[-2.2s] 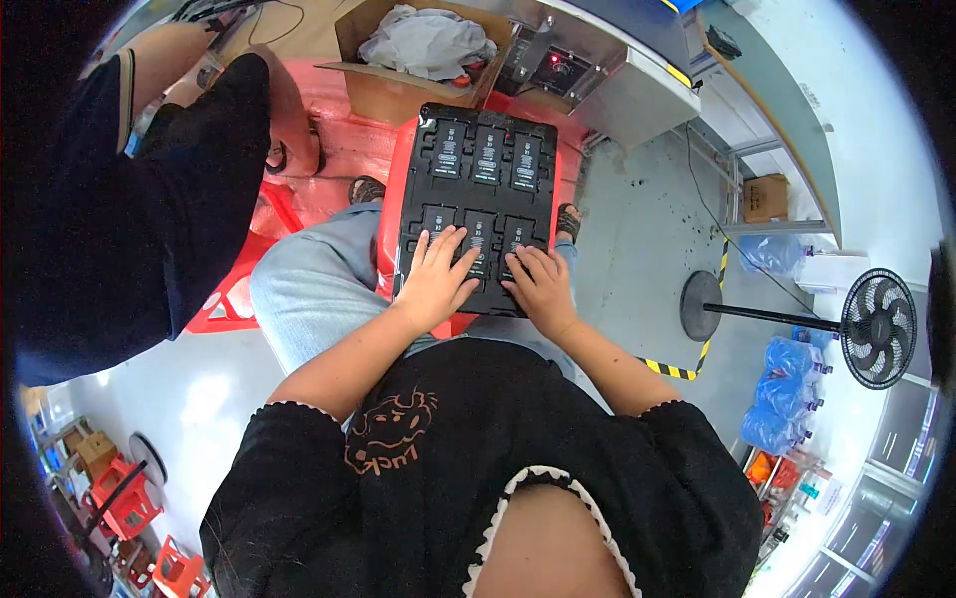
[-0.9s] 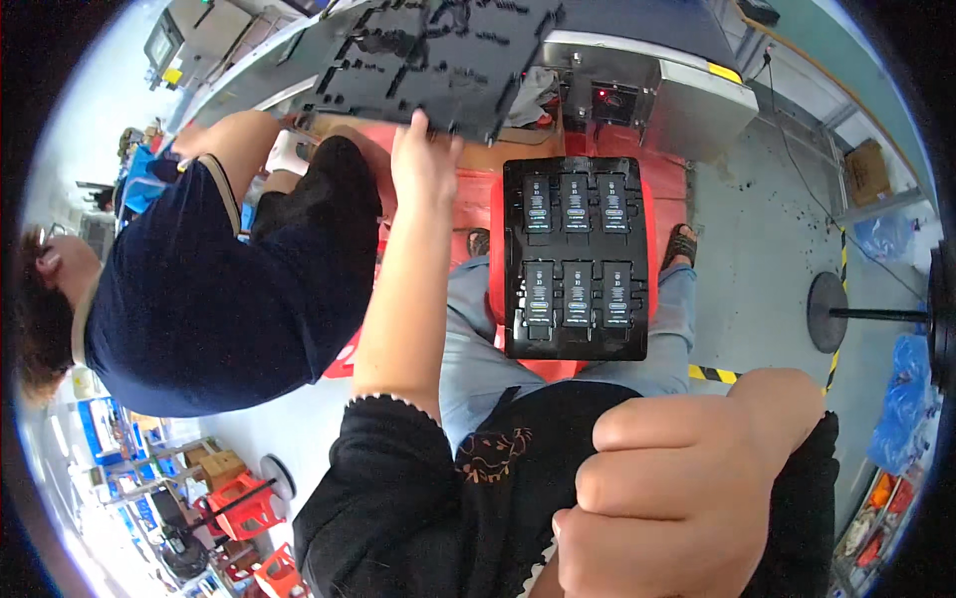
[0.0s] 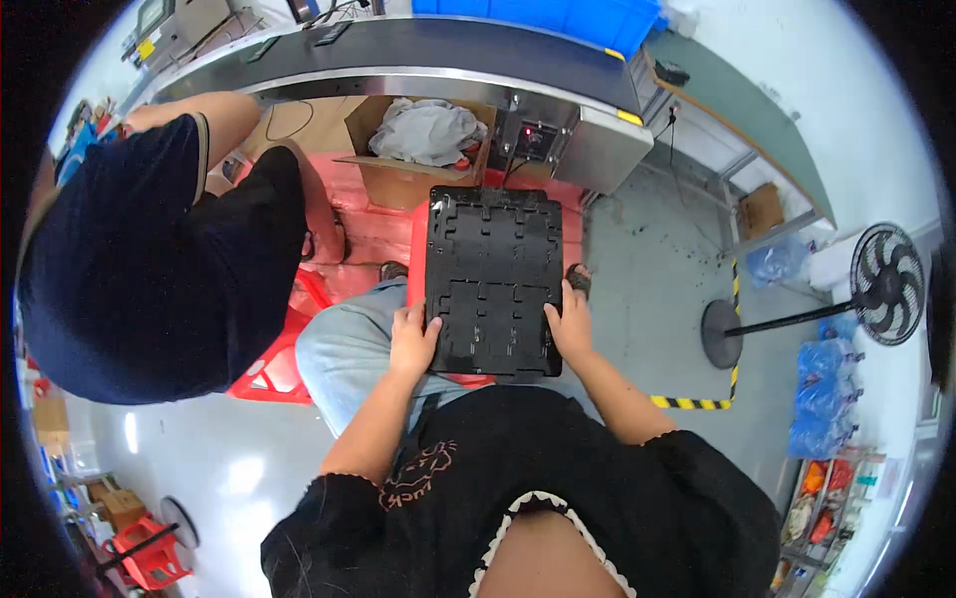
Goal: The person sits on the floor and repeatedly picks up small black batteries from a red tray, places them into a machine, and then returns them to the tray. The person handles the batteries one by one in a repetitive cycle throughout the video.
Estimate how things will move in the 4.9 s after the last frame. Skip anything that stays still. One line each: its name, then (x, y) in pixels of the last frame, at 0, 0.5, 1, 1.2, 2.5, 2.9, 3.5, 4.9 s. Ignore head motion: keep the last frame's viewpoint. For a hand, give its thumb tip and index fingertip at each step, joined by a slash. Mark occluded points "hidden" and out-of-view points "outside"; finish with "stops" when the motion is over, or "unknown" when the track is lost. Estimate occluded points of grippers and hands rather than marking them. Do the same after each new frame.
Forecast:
black phone battery: hidden hidden hidden hidden (522, 197) (478, 240) (491, 221) (491, 221)
black phone battery: hidden hidden hidden hidden hidden hidden (454, 239) (458, 219)
left hand: (436, 321)/(421, 302) (441, 306)/(430, 302) (450, 313)/(442, 322) (459, 332)/(443, 333) (475, 42)/(483, 11) (475, 63)/(476, 2) (453, 256)/(461, 224) (451, 45)/(460, 12)
right hand: (544, 306)/(563, 282) (546, 284)/(556, 281) (550, 301)/(549, 306) (552, 314)/(561, 314) (527, 188)/(517, 183) (476, 230)/(473, 213) (526, 183)/(525, 172) (621, 80)/(615, 66)

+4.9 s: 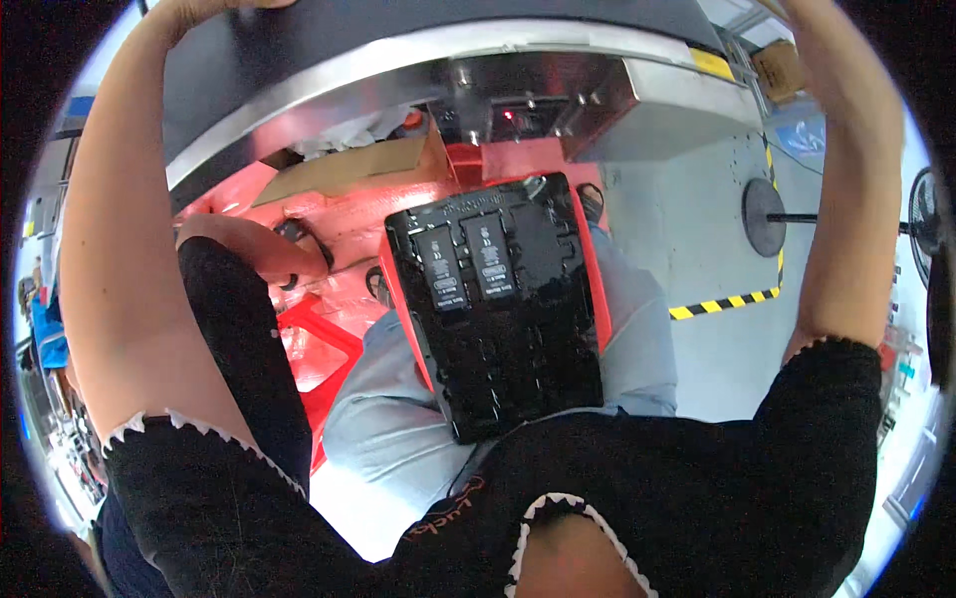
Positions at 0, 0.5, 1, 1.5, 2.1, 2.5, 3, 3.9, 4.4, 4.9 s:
black plastic tray: hidden hidden (78, 357) (78, 357) (78, 357) (78, 357) (78, 357) (78, 357) (464, 91) (473, 321)
black phone battery: hidden (534, 259) (538, 240) (541, 236) (543, 244) (543, 244) (543, 244) (543, 244) (543, 244) hidden
black phone battery: hidden (295, 54) (467, 373) (470, 357) (472, 378) (472, 378) (472, 378) (472, 378) (472, 378) hidden
black phone battery: hidden hidden hidden hidden outside (571, 80) (590, 324) (556, 320) (559, 334) hidden
black phone battery: hidden hidden hidden hidden outside outside (396, 101) (510, 342) (516, 352) hidden
left hand: (290, 6)/outside (305, 91)/outside (483, 416)/(465, 362) (476, 392)/(471, 356) (390, 277)/(387, 224) outside (443, 106)/outside (518, 360)/(519, 323) (510, 371)/(494, 333) (364, 388)/(366, 358)
right hand: (731, 10)/outside (516, 241)/(492, 226) (563, 283)/(519, 222) (564, 271)/(542, 247) outside unknown

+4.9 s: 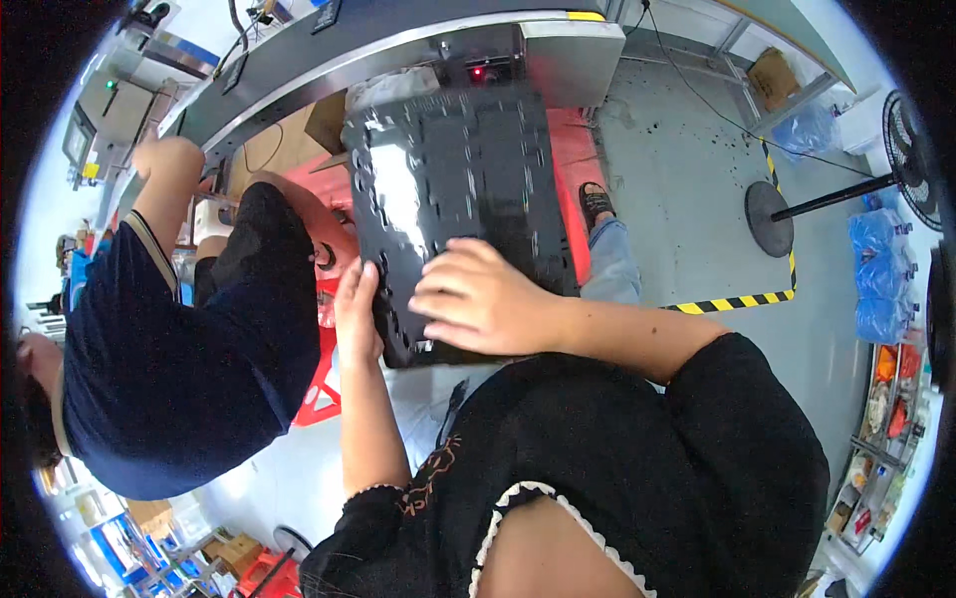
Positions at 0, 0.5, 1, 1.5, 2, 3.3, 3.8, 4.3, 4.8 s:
black plastic tray: (460, 221) (489, 235) stops
black phone battery: (235, 72) (235, 72) (235, 72) (235, 72) hidden (441, 194) stops
black phone battery: hidden (199, 106) (199, 106) (199, 106) hidden hidden hidden (515, 68) (514, 179)
black phone battery: hidden hidden hidden (185, 106) (185, 106) (185, 106) (185, 106) (289, 46) (422, 11)
left hand: (369, 265)/(376, 250) (428, 256)/(431, 259) (432, 256)/(432, 257) (395, 198)/(380, 181) outside (489, 228)/(475, 181) (464, 194)/(472, 166) outside (448, 21)/outside
right hand: (437, 334)/(421, 308) (522, 247)/(514, 217) (528, 246)/(519, 215) (528, 1)/outside outside (503, 27)/outside outside (566, 128)/(501, 42) (523, 212)/(503, 163)

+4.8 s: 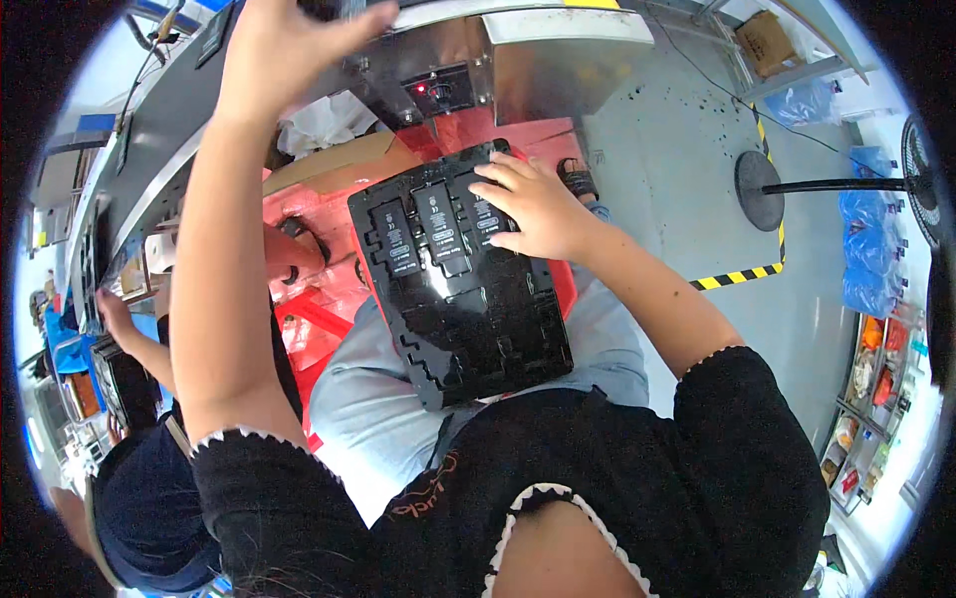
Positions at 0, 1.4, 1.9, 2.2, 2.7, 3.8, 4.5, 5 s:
black plastic tray: hidden (93, 208) (93, 208) (93, 208) hidden (416, 60) (522, 263) (479, 336)
black phone battery: (329, 7) (431, 348) (431, 348) (431, 348) (431, 348) (431, 348) (431, 348) hidden
black phone battery: (214, 36) outside outside (696, 44) (523, 321) (521, 308) (521, 308) hidden
black phone battery: (124, 142) (124, 142) hidden hidden hidden (478, 314) (475, 311) hidden
left hand: (372, 15)/outside (510, 253)/(510, 217) outside outside unknown
right hand: (498, 244)/(470, 187) outside unknown

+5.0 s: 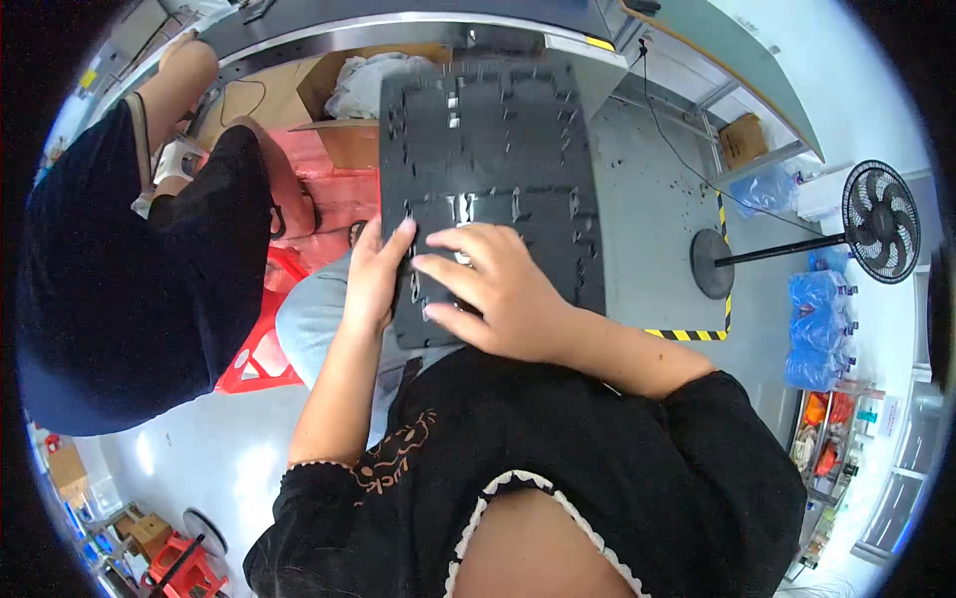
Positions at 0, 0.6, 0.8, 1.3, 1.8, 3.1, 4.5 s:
black plastic tray: (490, 197) (461, 227) (455, 234) (458, 222) stops
black phone battery: hidden outside outside (628, 5) (632, 68) (459, 167) (459, 167)
black phone battery: hidden outside outside outside hidden (419, 169) (421, 170)
black phone battery: hidden outside outside outside hidden (617, 20) (497, 168)
black phone battery: hidden (213, 35) (213, 35) (213, 35) (213, 35) (213, 35) (417, 277)
left hand: (410, 220)/(420, 212) (405, 246)/(390, 224) (401, 255)/(376, 242) outside (584, 17)/outside (416, 168)/(430, 128) (434, 296)/(431, 235)
right hand: (441, 306)/(430, 259) (507, 241)/(515, 213) (616, 50)/(622, 46) (623, 1)/(621, 6) (638, 108)/(626, 94) outside/(605, 4) (504, 194)/(494, 182)

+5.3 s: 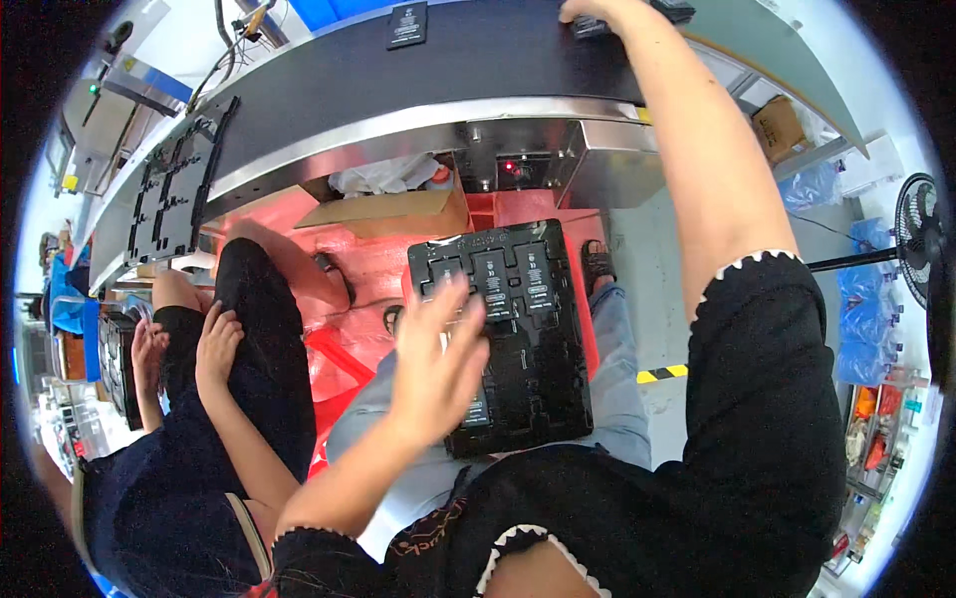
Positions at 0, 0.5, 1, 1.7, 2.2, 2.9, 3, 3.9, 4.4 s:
black plastic tray: (179, 179) (179, 179) (179, 179) (179, 179) (179, 179) (509, 162) (502, 180) (499, 329) (498, 327)
black phone battery: (592, 25) (658, 228) (544, 382) (552, 386) (550, 380) (542, 399) (542, 399) hidden hidden
black phone battery: (406, 24) hidden hidden (501, 385) (506, 377) (504, 391) (504, 391) hidden hidden
left hand: (476, 348)/(475, 306) (506, 40)/outside unknown
right hand: (555, 18)/(576, 18) (668, 221)/(641, 225) (554, 391)/(552, 371) (557, 393)/(547, 345) (547, 364)/(551, 326) (553, 296)/(542, 244) (519, 350)/(512, 296) (525, 367)/(531, 330) (528, 362)/(531, 327)

